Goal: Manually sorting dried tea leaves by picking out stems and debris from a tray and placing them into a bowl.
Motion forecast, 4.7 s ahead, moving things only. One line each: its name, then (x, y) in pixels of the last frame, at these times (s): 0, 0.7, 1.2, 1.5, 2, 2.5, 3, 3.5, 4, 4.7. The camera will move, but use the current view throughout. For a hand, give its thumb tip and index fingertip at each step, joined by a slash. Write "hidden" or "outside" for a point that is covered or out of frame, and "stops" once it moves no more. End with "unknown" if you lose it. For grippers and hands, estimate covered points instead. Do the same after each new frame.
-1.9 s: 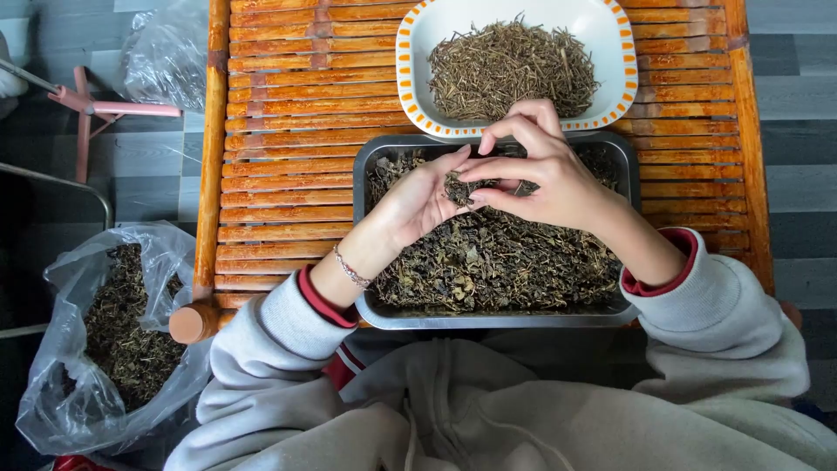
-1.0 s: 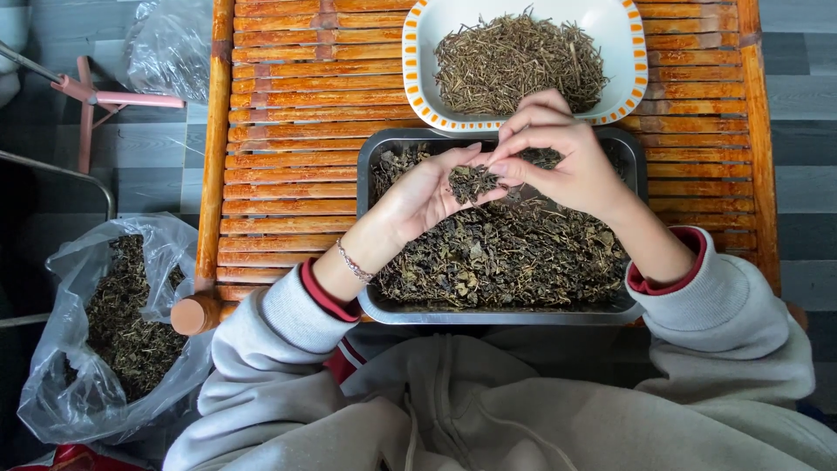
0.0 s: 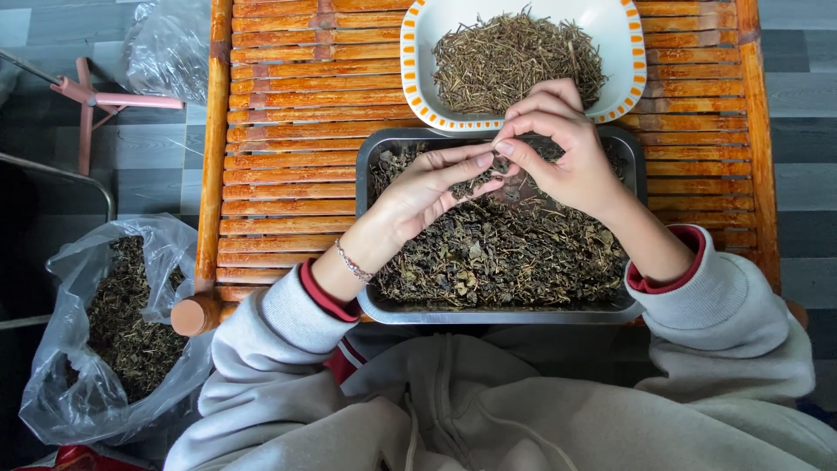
left hand: (486, 165)/(504, 143) (490, 172)/(503, 150) (486, 165)/(501, 155) (484, 158)/(498, 148) (468, 138)/(494, 140) (460, 129)/(505, 157) (483, 158)/(502, 150) (486, 163)/(505, 161) (488, 171)/(509, 156) (455, 125)/(513, 159)
right hand: (498, 145)/(500, 138) (497, 151)/(498, 141) (501, 153)/(502, 147) (525, 101)/(524, 100) (482, 173)/(479, 166) (481, 185)/(482, 177) (489, 174)/(486, 162) (495, 153)/(496, 148) (537, 90)/(540, 85) (479, 188)/(475, 174)

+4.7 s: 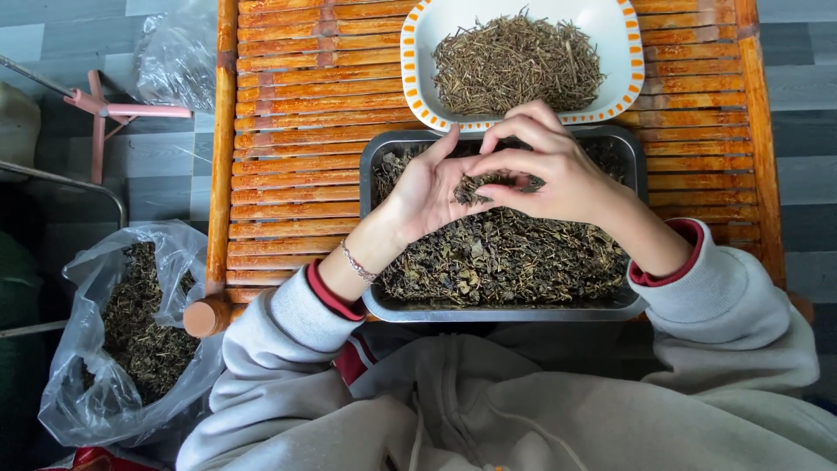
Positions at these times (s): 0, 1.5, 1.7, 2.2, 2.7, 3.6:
left hand: (457, 127)/(515, 158) (482, 148)/(501, 154) (481, 147)/(516, 146) (474, 149)/(494, 156) (473, 152)/(488, 157) (476, 155)/(494, 164)
right hand: (481, 187)/(477, 174) (502, 144)/(501, 135) (525, 106)/(522, 102) (487, 162)/(490, 157) (492, 171)/(489, 165) (493, 172)/(497, 165)

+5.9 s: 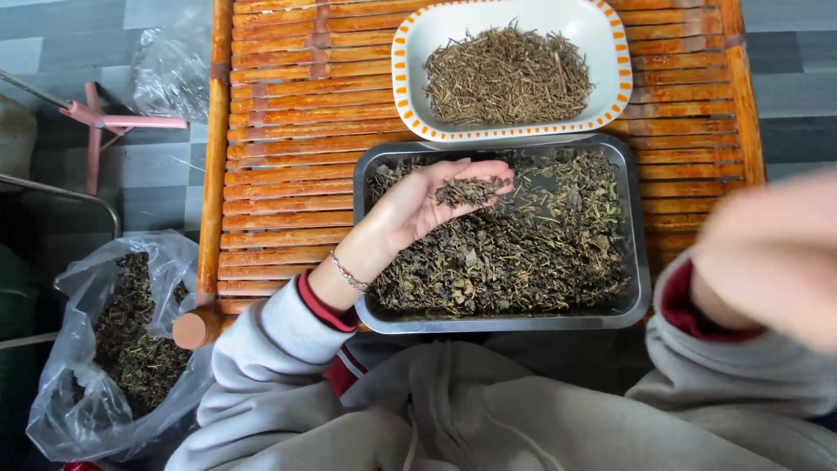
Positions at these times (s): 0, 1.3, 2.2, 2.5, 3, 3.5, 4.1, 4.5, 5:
handful of dried tea leaves: (468, 191) (463, 192) (445, 191) (446, 191) (446, 194) (446, 192) (453, 189) (462, 185) (452, 195)
left hand: (467, 165)/(500, 166) (461, 159)/(485, 167) (456, 161)/(482, 159) (457, 160)/(483, 155) (450, 156)/(482, 166) (452, 150)/(477, 151) (453, 152)/(478, 153) (453, 149)/(493, 158) (449, 147)/(486, 153)
right hand: (707, 229)/(739, 252) (472, 171)/(470, 168) (457, 195)/(463, 185) (454, 209)/(458, 189) (460, 200)/(464, 194) (456, 200)/(465, 191) (466, 176)/(464, 173) (495, 117)/(492, 115) (461, 196)/(448, 179)

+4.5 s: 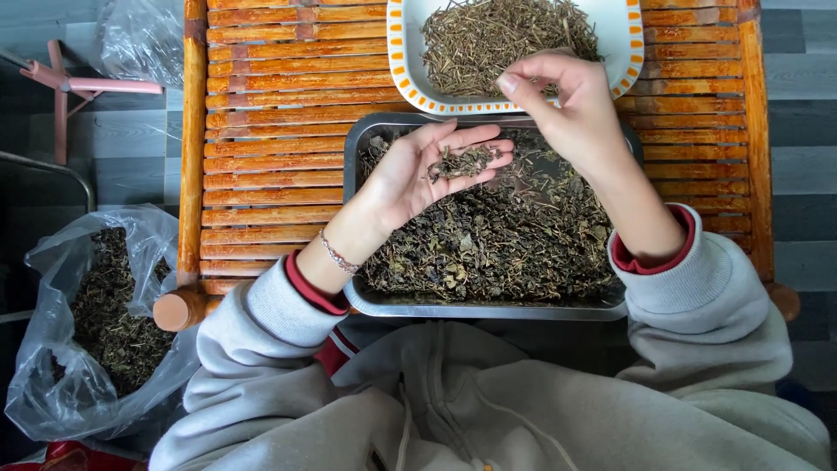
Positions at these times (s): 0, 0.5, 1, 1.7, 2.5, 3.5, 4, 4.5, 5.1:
handful of dried tea leaves: (462, 161) (451, 171) (455, 168) (450, 165) (450, 174) (455, 152) (441, 157) (441, 168) (443, 174)
left hand: (453, 121)/(495, 131) (449, 119)/(487, 126) (444, 110)/(492, 140) (437, 105)/(490, 128) (424, 97)/(494, 133) (425, 96)/(489, 118) (422, 96)/(484, 120) (431, 98)/(490, 142) (428, 111)/(492, 148)
right hand: (499, 86)/(495, 83) (461, 172)/(448, 153) (467, 155)/(459, 145) (460, 148)/(463, 139) (457, 167)/(449, 159) (489, 106)/(484, 96) (456, 162)/(459, 152) (450, 187)/(457, 171) (460, 186)/(463, 180)

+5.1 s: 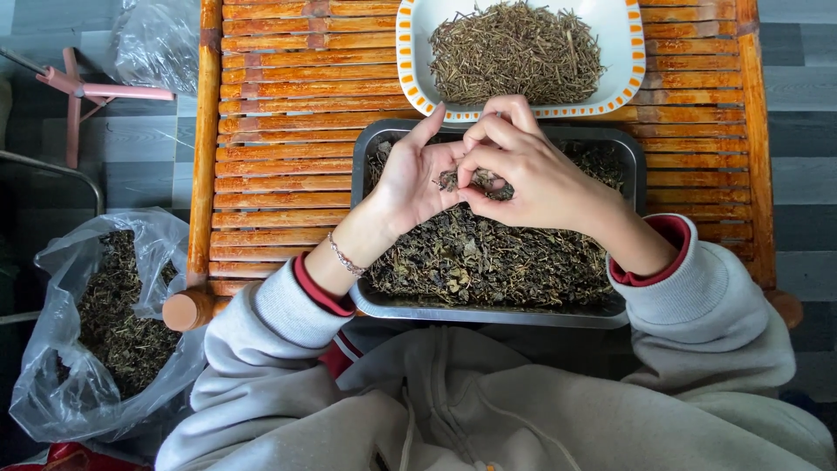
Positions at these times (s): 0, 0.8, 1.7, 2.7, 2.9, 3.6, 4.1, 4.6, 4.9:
handful of dried tea leaves: (449, 179) (459, 158) (453, 170) (451, 168) (450, 167) (456, 166) (451, 168) stops
left hand: (435, 118)/(496, 155) (434, 105)/(491, 120) (435, 103)/(500, 133) (431, 104)/(493, 132) (432, 103)/(495, 128) (432, 103)/(491, 123) (430, 101)/(495, 123) (431, 101)/(499, 127) (435, 102)/(500, 136)
right hand: (465, 191)/(468, 185) (486, 132)/(488, 130) (464, 190)/(474, 175) (465, 183)/(473, 174) (471, 165)/(473, 159) (488, 138)/(476, 141) (479, 153)/(467, 154) (463, 175)/(471, 161) (468, 170)/(475, 164)

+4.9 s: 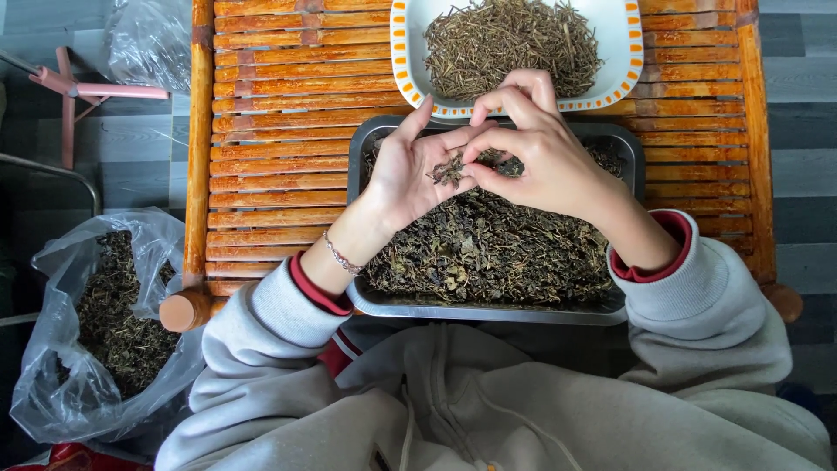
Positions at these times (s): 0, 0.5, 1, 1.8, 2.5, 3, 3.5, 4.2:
left hand: (432, 98)/(498, 132) (467, 127)/(494, 135) (472, 137)/(497, 137) (469, 129)/(499, 139) (466, 127)/(495, 138) (467, 128)/(496, 138) (459, 123)/(501, 124) (460, 157)/(495, 128)
right hand: (465, 167)/(472, 160) (474, 138)/(478, 135) (474, 137)/(481, 133) (475, 132)/(480, 123) (471, 141)/(479, 127) (470, 140)/(479, 129) (522, 74)/(518, 62) (477, 135)/(474, 128)

